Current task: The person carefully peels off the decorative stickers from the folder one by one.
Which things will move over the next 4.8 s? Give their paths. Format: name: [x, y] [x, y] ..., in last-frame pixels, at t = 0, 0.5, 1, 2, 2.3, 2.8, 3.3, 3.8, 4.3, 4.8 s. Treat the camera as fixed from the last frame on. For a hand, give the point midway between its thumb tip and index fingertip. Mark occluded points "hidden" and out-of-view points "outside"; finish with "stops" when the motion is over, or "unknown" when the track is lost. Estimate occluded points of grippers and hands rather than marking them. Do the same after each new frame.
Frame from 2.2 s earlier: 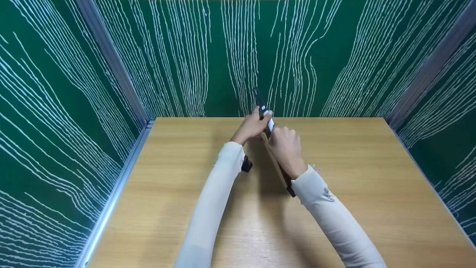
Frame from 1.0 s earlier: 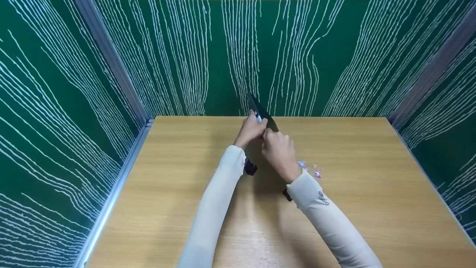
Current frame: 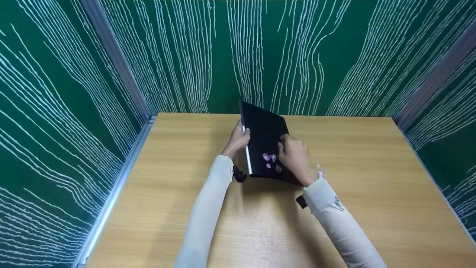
black folder: [266, 143] [264, 151] [267, 158] stops
large round pink sticker: [266, 156] [266, 156] [266, 156] [266, 156] [266, 156] [252, 167] stops
left hand: [256, 120] [252, 130] [250, 139] [250, 147] stops
right hand: [290, 140] [289, 157] [284, 166] [271, 171] stops

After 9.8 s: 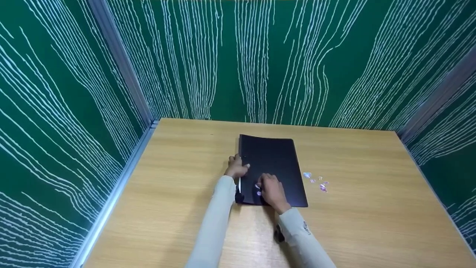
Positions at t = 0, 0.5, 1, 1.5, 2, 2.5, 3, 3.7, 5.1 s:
large round pink sticker: [257, 186] [257, 186] [257, 187] [258, 188] [257, 187] [259, 189] [275, 182] [299, 181] [306, 183]
right hand: [269, 182] [269, 182] [269, 183] [269, 184] [269, 185] [272, 185] [289, 179] [312, 179] [321, 182]

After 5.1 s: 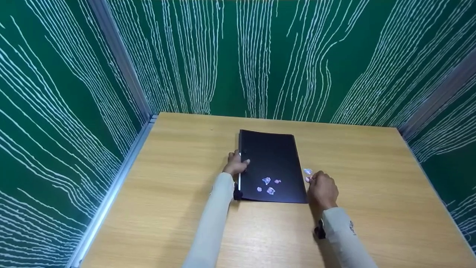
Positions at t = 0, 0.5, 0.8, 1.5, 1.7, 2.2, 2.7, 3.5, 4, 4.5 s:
right hand: [322, 178] [323, 178] [317, 176] [297, 178] [294, 179] stops

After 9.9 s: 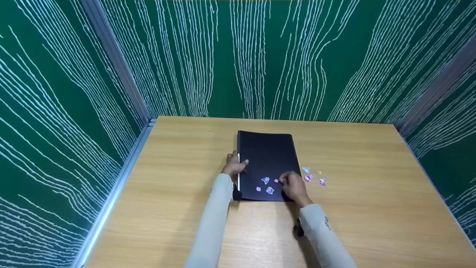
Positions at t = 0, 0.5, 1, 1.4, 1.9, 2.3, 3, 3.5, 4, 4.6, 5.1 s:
small pink sticker: [276, 181] [276, 181] [276, 181] [277, 181] [279, 181] [291, 181] [312, 184] [311, 183] hidden hidden [312, 183]
right hand: [291, 179] [292, 180] [292, 180] [293, 181] [295, 181] [307, 181] [329, 188] [324, 182] [320, 179] [303, 176] [290, 175]

